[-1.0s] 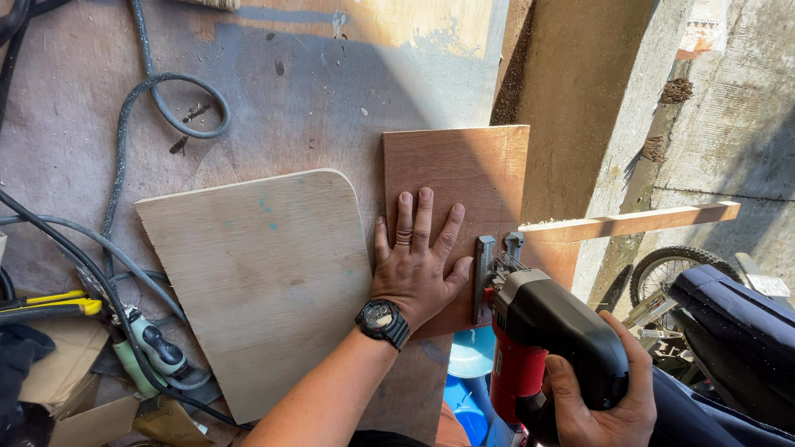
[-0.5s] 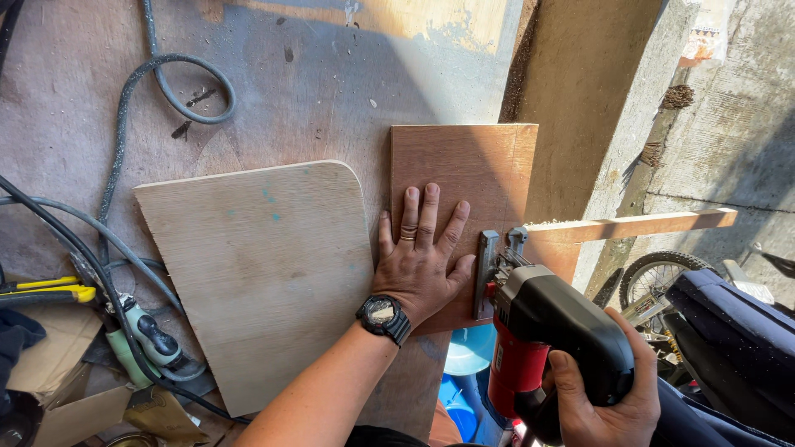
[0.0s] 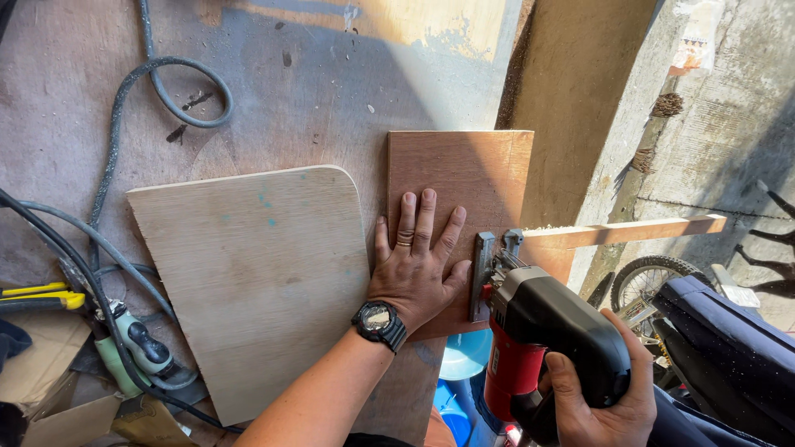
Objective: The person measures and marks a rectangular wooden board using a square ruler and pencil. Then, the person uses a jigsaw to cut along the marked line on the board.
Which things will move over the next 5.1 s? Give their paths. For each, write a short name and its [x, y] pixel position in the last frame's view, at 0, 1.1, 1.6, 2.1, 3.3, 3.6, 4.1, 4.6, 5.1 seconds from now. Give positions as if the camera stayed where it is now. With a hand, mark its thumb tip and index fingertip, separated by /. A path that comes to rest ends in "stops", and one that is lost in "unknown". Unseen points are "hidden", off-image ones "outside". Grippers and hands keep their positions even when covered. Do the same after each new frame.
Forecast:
red and black jigsaw: [542, 332] [549, 323] [548, 321] [546, 319] [547, 302] [548, 300] [552, 292] [555, 281] [558, 276]
right hand: [554, 353]/[607, 312] [555, 342]/[609, 309] [554, 340]/[608, 305] [558, 335]/[609, 296] [561, 316]/[614, 282] [562, 316]/[614, 281] [564, 308]/[621, 270] [565, 302]/[622, 262] [569, 292]/[624, 256]

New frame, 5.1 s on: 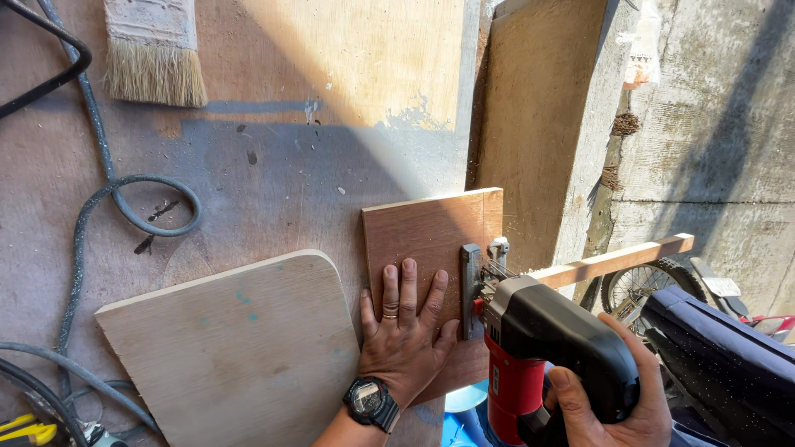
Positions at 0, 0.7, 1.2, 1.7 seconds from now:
red and black jigsaw: [542, 344] [542, 336] [540, 329] [542, 322]
right hand: [554, 362]/[602, 319] [553, 355]/[601, 310] [553, 348]/[600, 302] [554, 341]/[602, 296]

